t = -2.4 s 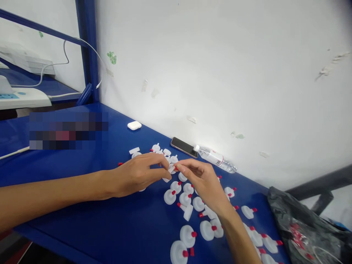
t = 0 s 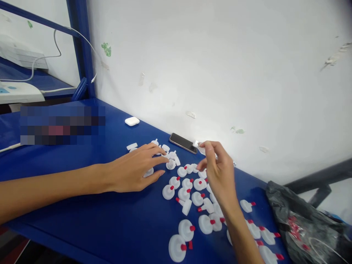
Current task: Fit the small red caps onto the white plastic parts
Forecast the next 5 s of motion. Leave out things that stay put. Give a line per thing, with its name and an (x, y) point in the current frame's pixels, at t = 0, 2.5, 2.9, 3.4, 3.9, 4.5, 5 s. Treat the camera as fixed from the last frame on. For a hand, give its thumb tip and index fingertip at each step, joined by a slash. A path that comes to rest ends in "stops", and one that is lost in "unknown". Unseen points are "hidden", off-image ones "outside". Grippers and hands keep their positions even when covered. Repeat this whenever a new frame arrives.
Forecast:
white round plastic part with spout: (171, 164) (179, 160) (179, 160) (178, 159) stops
small red cap: hidden hidden hidden (152, 149) hidden hidden (163, 146)
right hand: (206, 144)/(197, 148) (179, 164)/(178, 160) (179, 164)/(176, 160) (178, 164)/(176, 151) (176, 165)/(174, 154) (174, 165)/(174, 155) (173, 165)/(173, 153)

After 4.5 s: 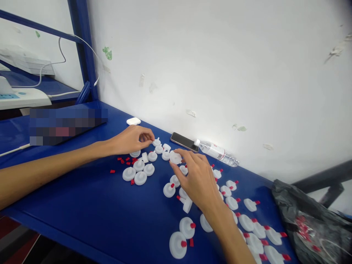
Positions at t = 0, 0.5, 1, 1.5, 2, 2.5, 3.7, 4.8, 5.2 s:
white round plastic part with spout: (175, 158) (174, 156) (168, 160) (170, 159) (169, 155) (169, 160) (173, 160) (173, 154) hidden
small red cap: hidden (162, 144) (167, 150) (165, 151) (165, 156) (164, 161) hidden hidden hidden
left hand: (153, 143)/(154, 143) (161, 145)/(163, 144) (166, 151)/(169, 150) (165, 152)/(168, 150) (165, 152)/(168, 150) (161, 164)/(172, 160) (163, 167)/(171, 165) (157, 150)/(160, 150) (158, 152)/(162, 151)
right hand: (174, 162)/(173, 152) (172, 162)/(171, 151) (168, 166)/(165, 159) (169, 164)/(168, 157) (167, 163)/(171, 146) (161, 166)/(162, 151) (166, 168)/(164, 155) (173, 160)/(170, 153) (170, 163)/(165, 160)

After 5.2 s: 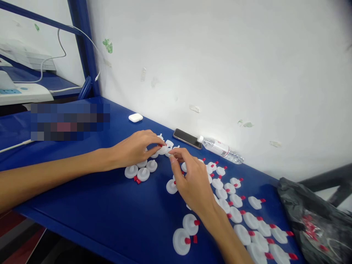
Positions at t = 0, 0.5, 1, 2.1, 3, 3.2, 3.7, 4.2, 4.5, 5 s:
left hand: (161, 148)/(165, 147) (159, 149)/(163, 148) (158, 151)/(162, 152) (161, 161)/(161, 164) (160, 160)/(162, 163) (159, 160)/(161, 163) (159, 159)/(161, 163) (159, 159)/(161, 161) (160, 161)/(162, 163) (161, 162)/(164, 162)
right hand: (173, 159)/(168, 156) (169, 163)/(162, 160) (165, 167)/(158, 165) (162, 170)/(157, 171) (163, 170)/(158, 171) (162, 170)/(157, 171) (162, 171)/(157, 171) (162, 171)/(157, 173) (162, 171)/(157, 172) (165, 168)/(160, 169)

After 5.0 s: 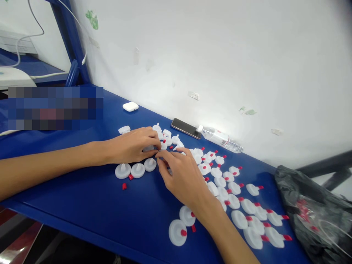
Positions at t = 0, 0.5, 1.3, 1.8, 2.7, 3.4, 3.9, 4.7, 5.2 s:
white round plastic part with spout: (149, 149) (149, 149) (152, 142) (155, 139) (156, 133) (157, 140) (152, 141) (145, 143) (145, 143)
left hand: (157, 152)/(161, 152) (156, 152)/(160, 149) (163, 145)/(166, 138) (163, 146)/(165, 140) (160, 138)/(166, 131) (166, 144)/(164, 142) (161, 142)/(153, 149) (153, 142)/(158, 145) (154, 142)/(157, 146)
right hand: (161, 158)/(156, 159) (170, 157)/(171, 157) (170, 154)/(170, 156) (171, 155)/(169, 158) (169, 156)/(168, 160) (169, 156)/(168, 161) (168, 158)/(167, 161) stops

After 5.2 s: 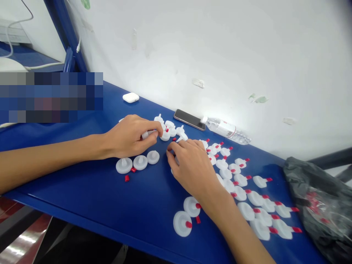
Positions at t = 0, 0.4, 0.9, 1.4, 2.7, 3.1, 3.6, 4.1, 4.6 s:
white round plastic part with spout: (146, 134) (146, 135) (143, 135) (145, 131) (147, 112) (160, 136) (160, 153) stops
left hand: (155, 133)/(159, 138) (155, 134)/(158, 137) (159, 133)/(153, 139) (159, 130)/(162, 128) (154, 117)/(166, 106) (166, 146)/(173, 141) (164, 159)/(168, 158) (168, 143)/(176, 122) (162, 126)/(165, 116)
right hand: (170, 151)/(170, 155) (170, 151)/(170, 154) (170, 150)/(170, 154) (170, 150)/(169, 154) (184, 132)/(182, 146) (196, 131)/(191, 134) (186, 138)/(185, 149) (184, 132)/(172, 138) (178, 139)/(170, 137)

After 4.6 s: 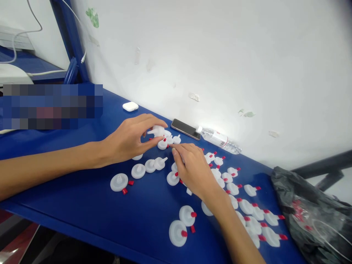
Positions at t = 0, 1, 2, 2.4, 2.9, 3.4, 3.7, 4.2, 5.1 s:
white round plastic part with spout: (158, 131) (158, 133) (159, 142) (161, 142) (161, 144) (162, 155) (162, 158) (167, 149) (166, 155)
left hand: (162, 137)/(165, 128) (163, 139)/(167, 130) (163, 148)/(166, 139) (164, 151)/(169, 138) (164, 155)/(173, 142) (162, 161)/(171, 152) (163, 160)/(172, 152) (166, 156)/(179, 145) (166, 162)/(175, 151)
right hand: (176, 149)/(168, 146) (176, 156)/(167, 145) (174, 144)/(169, 145) (174, 145)/(170, 145) (170, 151)/(170, 134) (156, 167)/(158, 145) (158, 169)/(160, 151) (165, 154)/(169, 148) (159, 159)/(156, 141)

